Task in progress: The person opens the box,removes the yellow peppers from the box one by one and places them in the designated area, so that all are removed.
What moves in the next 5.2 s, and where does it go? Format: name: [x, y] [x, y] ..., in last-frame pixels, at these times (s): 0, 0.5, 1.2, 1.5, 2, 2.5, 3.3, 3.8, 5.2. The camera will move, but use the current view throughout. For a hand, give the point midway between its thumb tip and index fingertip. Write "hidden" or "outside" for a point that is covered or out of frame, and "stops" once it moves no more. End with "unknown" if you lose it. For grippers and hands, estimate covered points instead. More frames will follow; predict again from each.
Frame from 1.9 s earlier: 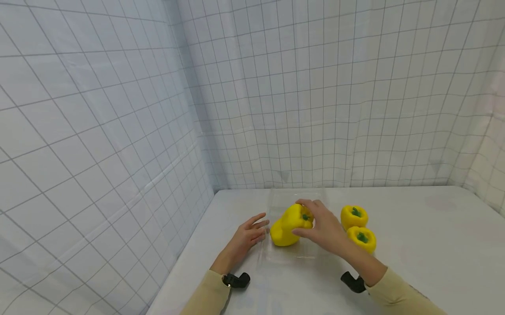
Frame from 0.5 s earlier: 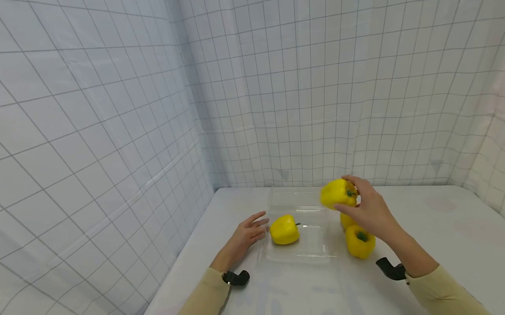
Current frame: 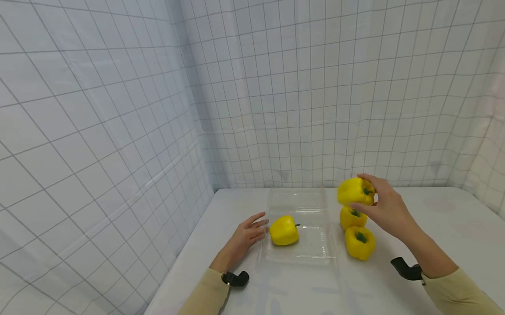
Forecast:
yellow bell pepper: [355, 192] [370, 194] [384, 202] [383, 210] [381, 218] stops
right hand: [346, 190] [360, 191] [372, 200] [371, 207] [369, 215] [367, 216] [364, 209] [357, 206] [322, 210]

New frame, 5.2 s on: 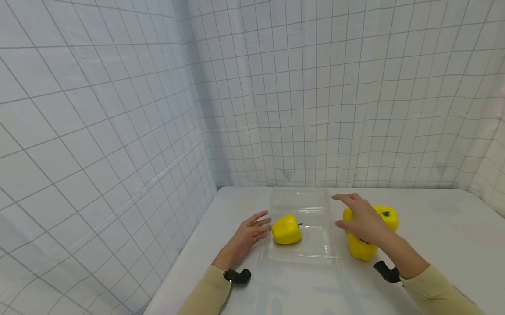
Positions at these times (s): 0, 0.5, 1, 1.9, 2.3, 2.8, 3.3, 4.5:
yellow bell pepper: [286, 230] [286, 230] [286, 230] [286, 230] [286, 230] [286, 231] [287, 231] [297, 229]
right hand: [326, 210] [315, 213] [305, 217] [287, 227] [284, 226] [281, 228] [281, 229] [291, 226]

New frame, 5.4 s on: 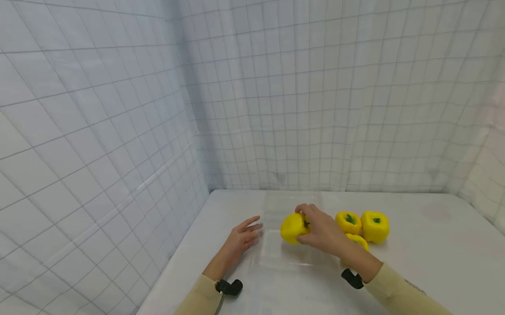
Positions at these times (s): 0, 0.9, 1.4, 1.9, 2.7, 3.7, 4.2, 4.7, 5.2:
yellow bell pepper: [294, 228] [303, 222] [314, 221] [334, 215] [355, 218] [384, 230] [390, 243] [386, 250] [384, 250]
right hand: [287, 226] [297, 220] [308, 219] [329, 214] [350, 214] [378, 229] [379, 239] [375, 247] [370, 246]

